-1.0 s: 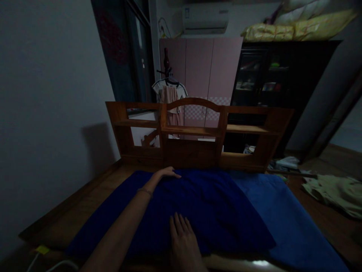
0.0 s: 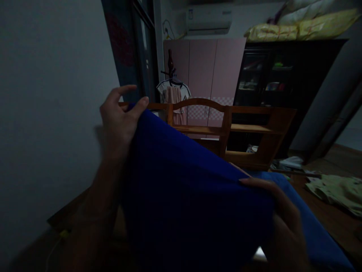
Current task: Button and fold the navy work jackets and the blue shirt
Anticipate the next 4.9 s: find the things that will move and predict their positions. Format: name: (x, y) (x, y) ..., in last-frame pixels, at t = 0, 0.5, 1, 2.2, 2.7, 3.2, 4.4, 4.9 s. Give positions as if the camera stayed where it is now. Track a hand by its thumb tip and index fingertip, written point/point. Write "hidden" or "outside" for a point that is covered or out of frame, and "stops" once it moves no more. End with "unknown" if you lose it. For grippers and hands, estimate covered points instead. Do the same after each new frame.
navy work jacket: (187, 200) (179, 217) (178, 215) (201, 206) (272, 198) (270, 205) (258, 201) (258, 201)
left hand: (148, 100)/(137, 88) (174, 173)/(175, 169) (163, 187)/(157, 179) (179, 179)/(182, 172) (260, 145)/(265, 143) (276, 216)/(272, 197) (246, 236)/(253, 225) unknown
right hand: (255, 200)/(242, 184) (217, 201)/(212, 191) (195, 229)/(199, 206) (261, 246)/(255, 234) unknown

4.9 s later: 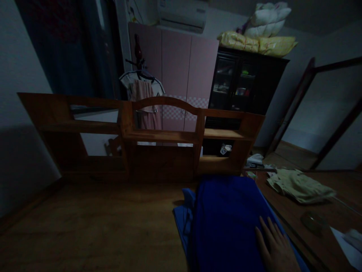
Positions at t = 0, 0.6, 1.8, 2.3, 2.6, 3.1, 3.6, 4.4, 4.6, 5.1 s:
right hand: (268, 246)/(254, 230) (260, 237)/(261, 221) stops

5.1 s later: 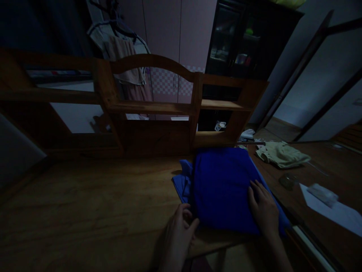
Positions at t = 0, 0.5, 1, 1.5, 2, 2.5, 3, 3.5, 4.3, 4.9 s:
left hand: (196, 218)/(192, 209) (205, 210)/(206, 208) (198, 215)/(191, 202) (201, 209)/(198, 212) (193, 201)/(193, 203) (194, 205)/(191, 212) (195, 222)/(194, 218) (203, 210)/(199, 212) (201, 221)/(196, 204) (199, 193)/(196, 179)

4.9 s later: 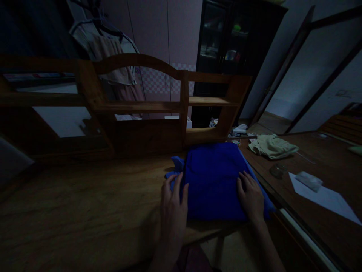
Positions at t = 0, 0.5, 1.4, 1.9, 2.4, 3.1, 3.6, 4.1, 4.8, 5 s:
left hand: (186, 185)/(183, 173) (216, 191)/(213, 176) (205, 217)/(198, 195) (206, 219)/(199, 197) (207, 221)/(203, 200) (207, 221)/(202, 199) (207, 218)/(200, 197) stops
right hand: (239, 181)/(239, 173) (235, 185)/(240, 172) (289, 224)/(294, 212) (277, 215)/(274, 208) (274, 210)/(271, 199) (283, 213)/(276, 204) (273, 203)/(269, 206) (279, 207)/(274, 211) (277, 208)/(273, 210) (276, 208)/(272, 210)

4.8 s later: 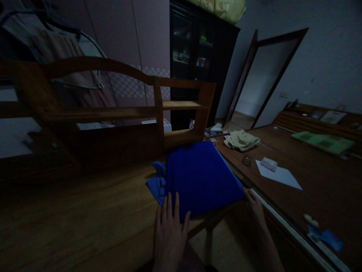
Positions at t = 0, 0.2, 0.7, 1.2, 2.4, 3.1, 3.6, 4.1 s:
right hand: (244, 190)/(242, 193) (244, 190)/(242, 193) (243, 192)/(242, 194) (246, 197)/(244, 194) (243, 195)/(243, 195) (247, 193)/(245, 195) (247, 194)/(244, 196) (245, 199)/(242, 202)

